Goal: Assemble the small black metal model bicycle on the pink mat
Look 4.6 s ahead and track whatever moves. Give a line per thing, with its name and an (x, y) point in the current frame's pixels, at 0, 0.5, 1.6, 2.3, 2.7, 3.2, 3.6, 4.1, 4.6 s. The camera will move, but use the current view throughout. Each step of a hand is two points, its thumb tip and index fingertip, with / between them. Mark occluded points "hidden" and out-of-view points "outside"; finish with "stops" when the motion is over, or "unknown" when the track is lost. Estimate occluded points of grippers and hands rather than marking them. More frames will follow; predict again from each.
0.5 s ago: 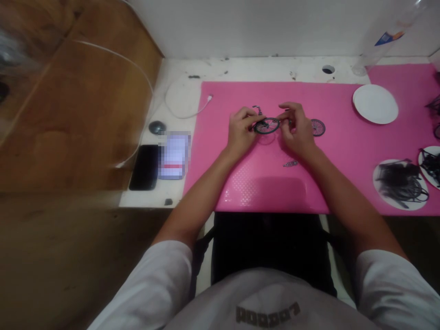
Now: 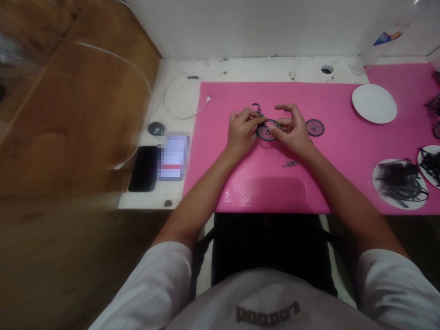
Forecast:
small black model bicycle frame with rear wheel: (263, 125) (271, 107) (265, 114) stops
left hand: (263, 121)/(265, 118) (267, 121)/(256, 97) (270, 124)/(265, 124) stops
right hand: (267, 128)/(273, 108) (280, 113)/(286, 98) (274, 117)/(283, 102) (278, 113)/(284, 97) (271, 114)/(283, 94) (278, 111)/(283, 96) (264, 121)/(273, 99) (260, 128)/(273, 100) (268, 118)/(279, 98)

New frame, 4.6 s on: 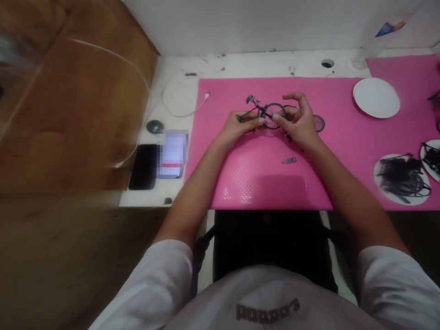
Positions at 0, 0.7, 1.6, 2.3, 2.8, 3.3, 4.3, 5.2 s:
small black model bicycle frame with rear wheel: (264, 112) (258, 109) (257, 106) (253, 103) (252, 103) (252, 104) (257, 106) (257, 106)
left hand: (267, 120)/(261, 121) (263, 113)/(257, 118) (262, 109)/(256, 114) (257, 105)/(252, 113) (258, 105)/(251, 112) (258, 108)/(251, 114) (264, 111)/(257, 114) (264, 110)/(258, 114)
right hand: (268, 115)/(279, 93) (271, 115)/(279, 95) (275, 129)/(274, 131) (267, 137)/(261, 135) (266, 140)/(259, 139) (260, 137)/(257, 128) (258, 129)/(270, 128) (258, 130)/(267, 128)

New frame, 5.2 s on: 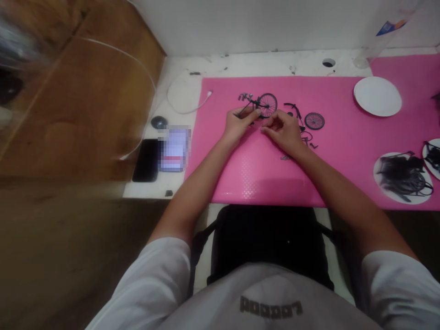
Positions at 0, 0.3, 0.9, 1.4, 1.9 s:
right hand: (258, 128)/(267, 126) (259, 125)/(271, 126) (258, 126)/(269, 122) (257, 126)/(268, 118) (256, 126)/(266, 115)

